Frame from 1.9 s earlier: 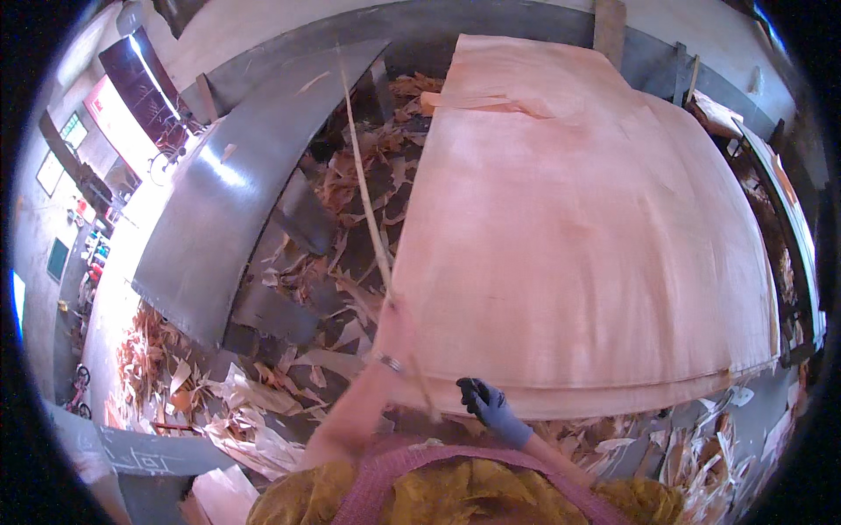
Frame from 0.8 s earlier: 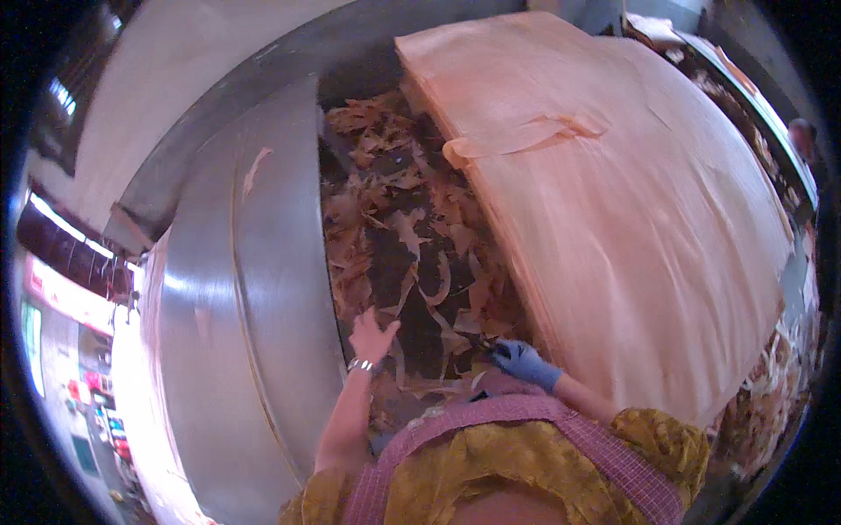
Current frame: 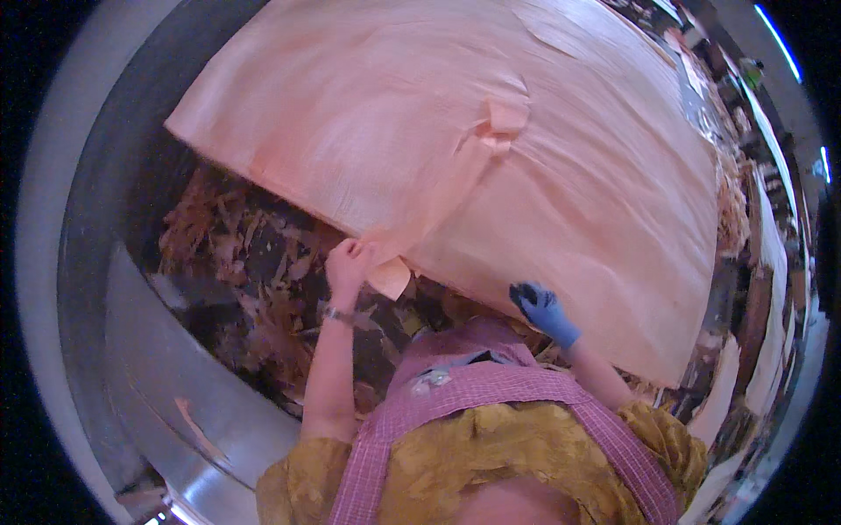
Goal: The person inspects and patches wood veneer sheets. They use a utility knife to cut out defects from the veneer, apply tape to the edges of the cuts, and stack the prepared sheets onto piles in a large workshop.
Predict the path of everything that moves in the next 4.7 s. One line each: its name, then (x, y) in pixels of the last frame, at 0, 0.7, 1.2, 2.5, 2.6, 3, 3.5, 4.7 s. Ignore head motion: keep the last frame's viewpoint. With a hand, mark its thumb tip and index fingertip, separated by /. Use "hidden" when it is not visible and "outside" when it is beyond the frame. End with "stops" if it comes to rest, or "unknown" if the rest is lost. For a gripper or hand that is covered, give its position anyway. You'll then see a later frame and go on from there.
black utility knife: (524, 293) (487, 137) (460, 174) (546, 314) (522, 242) (511, 140) (519, 128) (540, 138)
narrow veneer strip: (440, 194) (424, 136) (452, 147) (480, 216) (481, 213) (481, 171) (485, 153) (495, 157)
curled veneer scrap: (390, 276) (390, 276) (434, 201) (543, 348) (536, 327) hidden hidden hidden
left hand: (371, 245)/(361, 250) (312, 169)/(309, 174) (439, 143)/(445, 150) (481, 203)/(476, 210) (483, 205)/(478, 211) (482, 148)/(479, 150) (503, 107)/(518, 105) (511, 97)/(519, 94)
right hand: (515, 297)/(520, 281) (489, 138)/(485, 130) (459, 162)/(467, 157) (531, 313)/(542, 310) (516, 242)/(527, 241) (503, 133)/(501, 139) (513, 117)/(510, 121) (531, 129)/(527, 134)

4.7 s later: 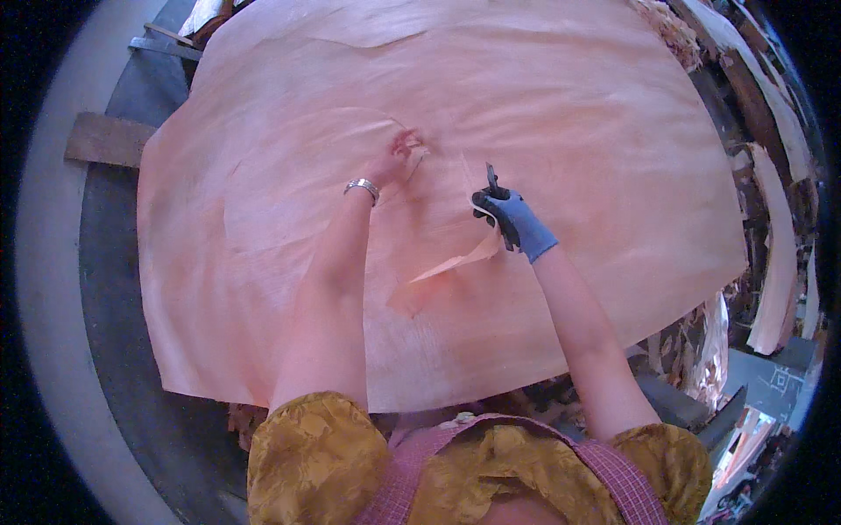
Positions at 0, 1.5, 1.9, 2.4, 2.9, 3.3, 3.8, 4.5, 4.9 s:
long bamboo stick: hidden hidden hidden (648, 515) (648, 515) (648, 515) (648, 515) (693, 508) outside
black utility knife: (497, 194) (449, 182) (537, 215) (639, 431) (632, 487) (611, 487) (606, 498) (686, 460) (682, 506)
narrow veneer strip: (463, 260) (417, 256) (468, 261) (627, 423) hidden hidden hidden hidden hidden
left hand: (414, 153)/(420, 138) (440, 154)/(443, 147) (426, 151)/(429, 147) (523, 304)/(535, 274) (583, 278)/(590, 254) (732, 297)/(740, 285) (741, 304)/(740, 302) (750, 406)/(749, 406) (734, 434)/(733, 432)
right hand: (478, 195)/(477, 200) (430, 179)/(430, 186) (529, 221)/(530, 227) (632, 439)/(639, 432) (629, 488)/(635, 488) (613, 491)/(607, 495) (614, 483)/(609, 494) (686, 465)/(680, 465) (679, 511)/(681, 507)

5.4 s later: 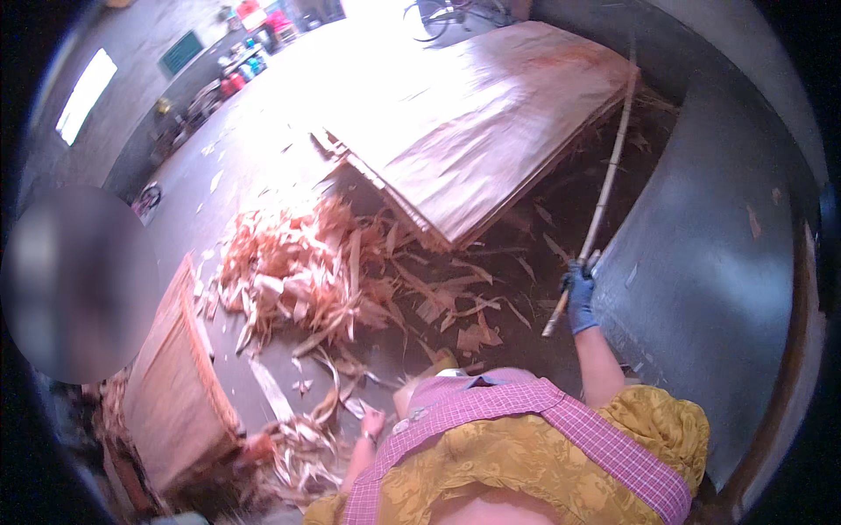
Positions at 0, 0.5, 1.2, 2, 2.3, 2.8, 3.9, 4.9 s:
long bamboo stick: (610, 177) (484, 89) (458, 105) (442, 106) (426, 109) (384, 119) hidden (737, 447)
black utility knife: (585, 266) (468, 213) (467, 225) (374, 95) (395, 157) (431, 153) (700, 377) (738, 434)
large veneer sheet with hole: (480, 118) (480, 118) (480, 118) (456, 110) (465, 117) (471, 121) (673, 213) (716, 265)
left hand: (393, 407)/(388, 409) (438, 216)/(440, 222) (371, 187)/(371, 191) (388, 178)/(384, 179) (384, 158)/(380, 161) (359, 136)/(364, 143) (598, 223)/(598, 227) (639, 299)/(636, 309)
right hand: (582, 262)/(583, 268) (463, 206)/(464, 210) (467, 228)/(471, 230) (370, 93)/(375, 96) (391, 151)/(394, 157) (421, 149)/(424, 155) (698, 354)/(703, 367) (738, 424)/(733, 428)

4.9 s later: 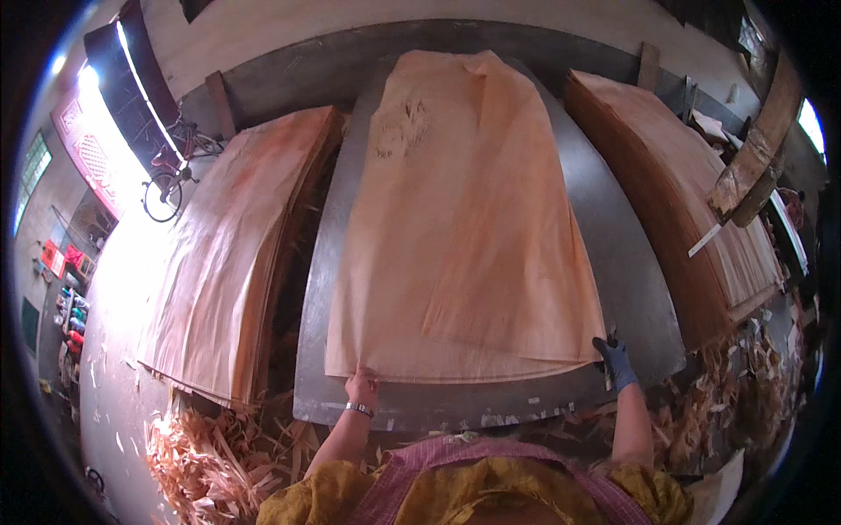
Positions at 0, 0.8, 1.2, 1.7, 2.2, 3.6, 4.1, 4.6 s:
long bamboo stick: (607, 375) (632, 357) (657, 359) (609, 371) (640, 381) (676, 348) stops
black utility knife: (612, 341) (628, 366) (653, 366) (602, 379) (636, 407) (677, 358) stops
large veneer sheet with hole: (460, 223) (512, 222) (531, 223) (506, 231) (515, 240) (538, 233) (555, 240) (589, 247)
left hand: (358, 358)/(363, 367) (440, 367)/(450, 376) (445, 366)/(451, 371) (463, 371)/(460, 376) (471, 375)/(471, 383) (472, 378)/(471, 383) (485, 380)/(486, 386) (494, 384)/(496, 390)
right hand: (599, 338)/(602, 341) (623, 369)/(626, 368) (640, 362)/(636, 368) (599, 380)/(603, 376) (627, 406)/(635, 400) (670, 353)/(666, 358) (668, 351)/(668, 355) (676, 352)/(677, 354)

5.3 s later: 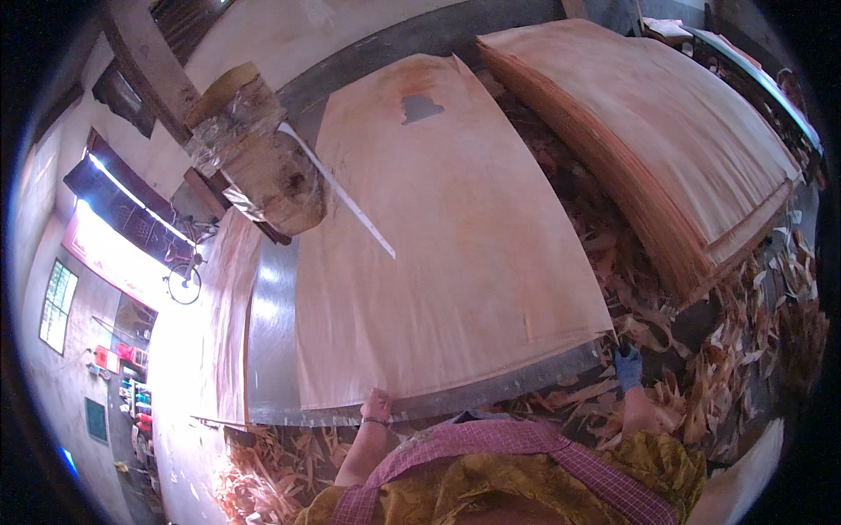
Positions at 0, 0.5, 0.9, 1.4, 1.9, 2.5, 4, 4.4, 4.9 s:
long bamboo stick: (616, 341) (606, 362) (599, 330) (405, 233) (420, 268) stops
black utility knife: (624, 349) (623, 394) (624, 358) (471, 339) (537, 471) (574, 524) (573, 509) (565, 506) (574, 524)
large veneer sheet with hole: (434, 243) (423, 252) (404, 262) (384, 251) (483, 194) stops
veneer piece with curved cutout: hidden hidden hidden hidden (588, 488) (588, 488) (571, 493) (601, 484) (645, 493)
left hand: (372, 387)/(375, 389) (378, 389)/(382, 394) (392, 388)/(393, 394) (395, 387)/(401, 393) (411, 418)/(413, 429) (573, 390)/(569, 390) (567, 428)/(569, 422) (558, 433)/(559, 425) (628, 455)/(611, 448)
right hand: (614, 349)/(620, 349) (616, 396)/(623, 396) (614, 358)/(619, 353) (455, 339)/(465, 341) (529, 468)/(535, 466) (573, 519)/(569, 523) (571, 506)/(571, 508) (564, 501)/(567, 503) (568, 522)/(582, 517)

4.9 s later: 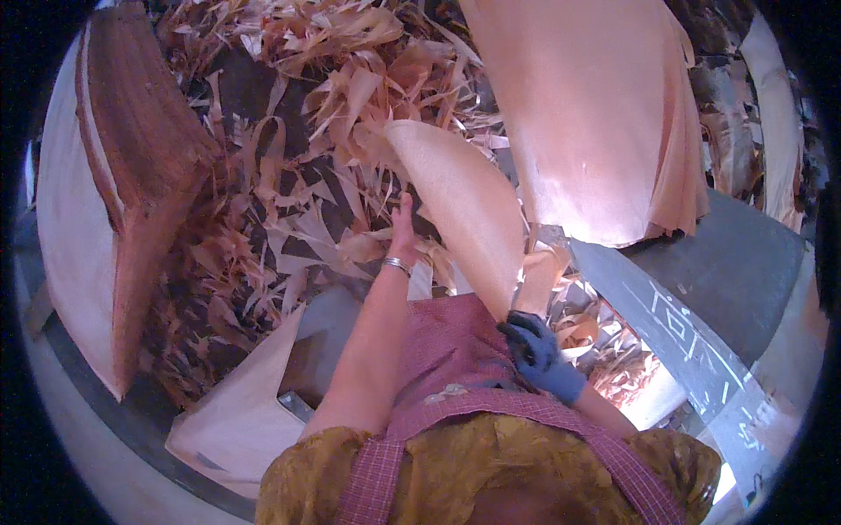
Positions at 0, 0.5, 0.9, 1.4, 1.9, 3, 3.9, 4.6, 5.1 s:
black utility knife: (520, 328) (769, 358) hidden outside (178, 197) (137, 432) (222, 475) (188, 447) (183, 446)
veneer piece with curved cutout: (463, 210) (672, 257) (702, 112) hidden (112, 363) (189, 507) (228, 464) (217, 447) (218, 448)
left hand: (409, 194)/(408, 203) (386, 107)/(418, 101) unknown
right hand: (515, 343)/(508, 320) (748, 370)/(730, 350) unknown

